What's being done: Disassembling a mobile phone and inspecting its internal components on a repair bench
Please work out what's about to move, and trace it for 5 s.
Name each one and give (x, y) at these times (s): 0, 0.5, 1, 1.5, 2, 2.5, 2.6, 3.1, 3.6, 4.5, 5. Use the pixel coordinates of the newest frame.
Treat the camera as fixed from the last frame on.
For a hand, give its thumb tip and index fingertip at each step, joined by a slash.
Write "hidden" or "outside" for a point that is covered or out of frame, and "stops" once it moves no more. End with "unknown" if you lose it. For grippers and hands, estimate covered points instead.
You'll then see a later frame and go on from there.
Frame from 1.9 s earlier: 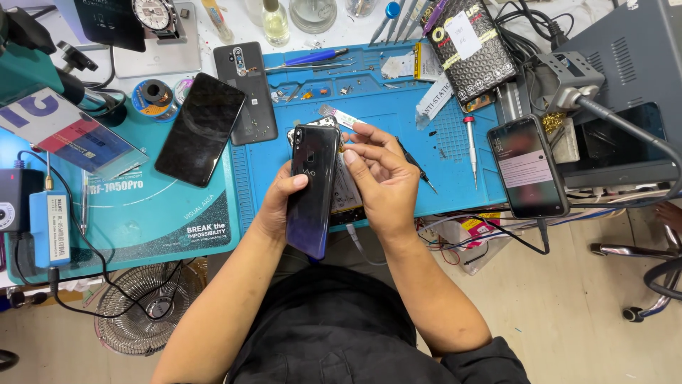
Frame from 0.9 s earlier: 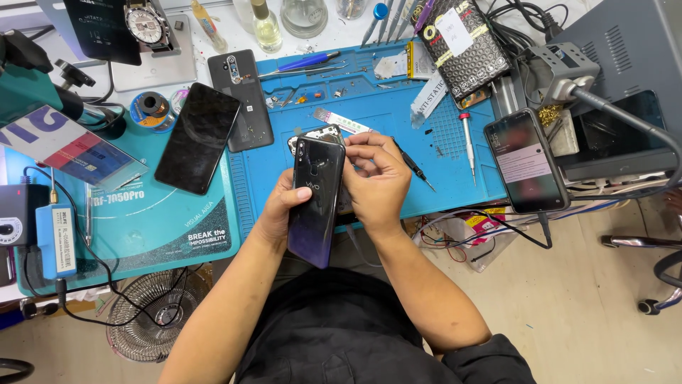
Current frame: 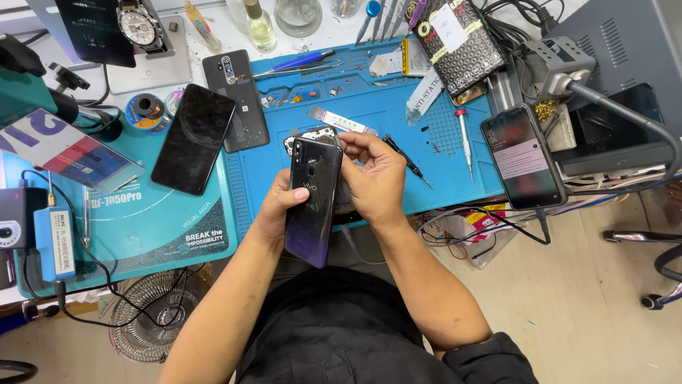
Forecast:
Vivo phone with loose back cover: (314, 198) (305, 160) (311, 155) (303, 171) (287, 180) (329, 169) stops
small metal connector bracket: hidden (359, 161) (354, 164) (351, 166) (348, 168) (336, 167) (333, 167) (335, 162) (327, 155) (321, 153) (322, 152)
white charging cable: (362, 259) (363, 260) (363, 260) (363, 261) (348, 270) (367, 274) (368, 275) (370, 272) (365, 274) stops
left hand: (310, 195)/(306, 188) (302, 154)/(309, 154) (309, 169)/(311, 161) (281, 172)/(286, 161) (266, 186)/(271, 168) (321, 170)/(332, 162) (329, 172)/(336, 169) (325, 166)/(332, 167) (321, 166)/(317, 141) (310, 164)/(284, 125) (309, 166)/(290, 128)
right hand: (333, 148)/(342, 134) (291, 234)/(297, 201) (325, 195)/(332, 170) (373, 161)/(348, 157) (364, 163)/(360, 164) (352, 158)/(349, 160) (344, 167)/(339, 167) (353, 156)/(356, 157) (349, 148)/(351, 149) (339, 148)/(341, 153) (342, 145)/(349, 151)

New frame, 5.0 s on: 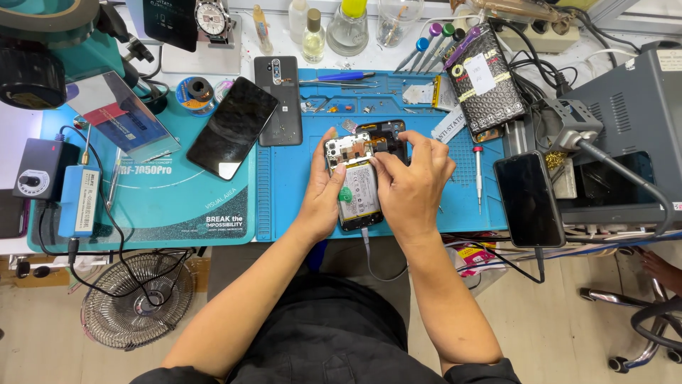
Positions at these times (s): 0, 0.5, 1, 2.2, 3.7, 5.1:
Vivo phone with loose back cover: (360, 178) (353, 174) (285, 174) (285, 172) (355, 181) (361, 188)
white screwdriver with red cap: (478, 177) (478, 177) (478, 177) (473, 144) (403, 160) (397, 159)
black precision screwdriver: (433, 184) (433, 184) (439, 147) hidden hidden (458, 165)
white charging cable: (379, 278) (382, 274) (349, 276) (354, 270) (374, 290) (370, 294)
left hand: (345, 169)/(333, 132) (324, 161)/(306, 131) (248, 169)/(212, 147) (252, 163)/(214, 136) (342, 165)/(353, 159) (356, 176)/(365, 152)
right hand: (377, 156)/(382, 162) (434, 161)/(433, 158) (429, 160)/(475, 131) (462, 152)/(522, 118) (413, 163)/(442, 134) (394, 163)/(409, 140)

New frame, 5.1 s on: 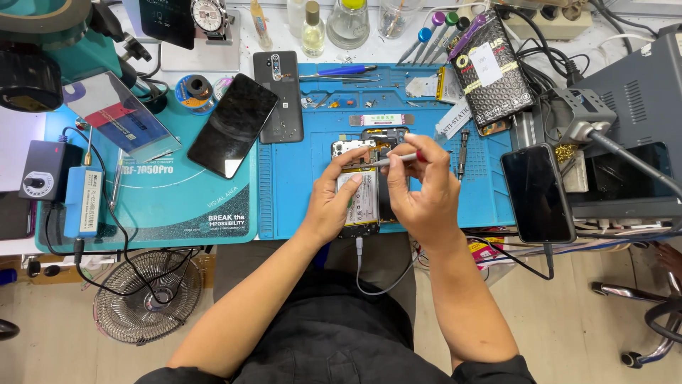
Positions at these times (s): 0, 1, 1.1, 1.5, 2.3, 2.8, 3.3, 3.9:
Vivo phone with loose back cover: (362, 186) (359, 183) (359, 183) (356, 185) (353, 185) (350, 185) (305, 173) (286, 179)
white screwdriver with red cap: (392, 160) (362, 152) (362, 156) (353, 154) (349, 170) (386, 153) (417, 138) (374, 137)
white charging cable: (373, 293) (371, 295) (370, 295) (373, 301) (375, 308) (369, 311) (375, 265) (360, 272)
left hand: (357, 173)/(366, 149) (343, 170)/(342, 130) (342, 167)/(339, 128) (338, 168)/(327, 127) (339, 169)/(327, 125) (336, 166)/(320, 123) (273, 169)/(245, 137) (251, 183)/(244, 157)
right hand: (396, 160)/(410, 136) (360, 167)/(356, 155) (358, 171)/(358, 161) (360, 170)/(350, 151) (354, 175)/(353, 138) (337, 169)/(328, 155) (413, 132)/(426, 133) (375, 132)/(382, 132)

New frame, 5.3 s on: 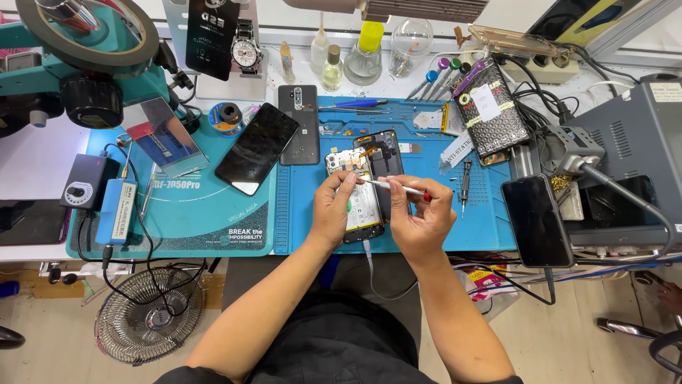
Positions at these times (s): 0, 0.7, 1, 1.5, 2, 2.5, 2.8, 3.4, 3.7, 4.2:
white screwdriver with red cap: (396, 188) (396, 188) (396, 189) (399, 188) (399, 185) (402, 179) (398, 177) (392, 174) (399, 171) (401, 170)
left hand: (354, 179)/(365, 188) (352, 178)/(365, 188) (352, 178)/(363, 188) (354, 180)/(365, 189) (353, 181)/(366, 190) (352, 183)/(366, 194) (353, 184)/(368, 194) (353, 183)/(366, 190) (357, 182)/(326, 143) (353, 180)/(333, 146)
right hand: (393, 182)/(411, 184) (394, 183)/(410, 186) (394, 184)/(410, 186) (396, 182)/(414, 185) (400, 180)/(417, 180) (400, 173)/(414, 172) (397, 175)/(409, 173) (391, 175)/(394, 152) (392, 171)/(405, 144) (392, 169)/(404, 150)

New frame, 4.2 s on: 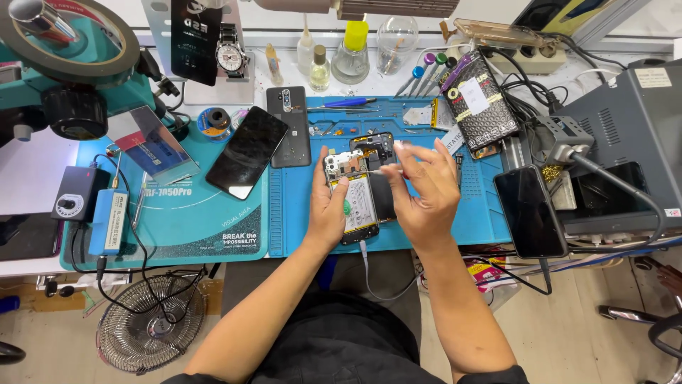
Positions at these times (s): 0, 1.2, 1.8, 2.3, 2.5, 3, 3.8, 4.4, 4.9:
Vivo phone with loose back cover: (358, 193) (328, 185) (296, 188) (323, 188) (355, 192) (357, 195) (358, 196) (361, 200) (356, 196)
white screwdriver with red cap: (392, 167) (447, 152) (384, 160) (435, 159) (440, 169) (402, 181) (398, 180) (404, 176) (377, 185)
white charging cable: (379, 297) (380, 290) (369, 270) (372, 289) (380, 297) (378, 301) (376, 301) stops
left hand: (346, 180)/(325, 146) (297, 179)/(276, 154) (259, 189)/(235, 165) (304, 183)/(281, 152) (342, 180)/(349, 164) (351, 178)/(361, 180) (348, 177)/(359, 187) (358, 186)/(363, 189) (360, 195)/(318, 143)
right hand: (384, 167)/(394, 147) (445, 150)/(467, 134) (384, 158)/(395, 148) (433, 156)/(452, 149) (441, 165)/(463, 161) (397, 179)/(414, 171) (395, 178)/(412, 167) (401, 170)/(424, 146) (363, 183)/(379, 167)

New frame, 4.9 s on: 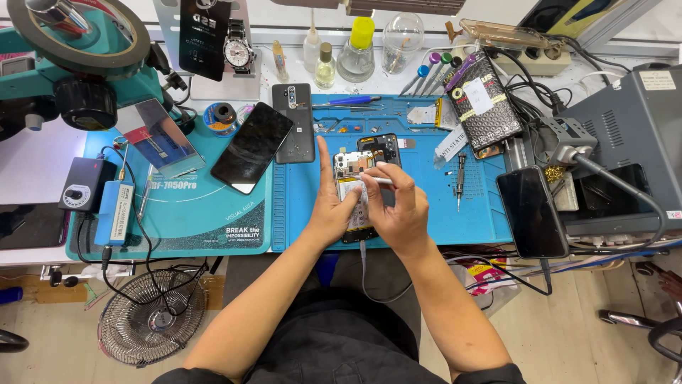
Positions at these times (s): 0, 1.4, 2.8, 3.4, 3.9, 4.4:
Vivo phone with loose back cover: (359, 192) (354, 187) (363, 188) (374, 196) (370, 185) (362, 186)
white screwdriver with red cap: (380, 180) hidden (452, 157) (470, 189) stops
white charging cable: (375, 300) (378, 298) (378, 298) (394, 300) hidden hidden
left hand: (363, 191)/(322, 138) (363, 190)/(319, 141) (358, 188)/(313, 142) (363, 193)/(338, 150) (319, 169)/(355, 153) (351, 168)/(370, 159)
right hand: (367, 179)/(382, 162) (356, 175)/(347, 151) (450, 168)/(473, 140) (425, 193)/(395, 176) (372, 219)/(385, 180) (364, 226)/(364, 197)

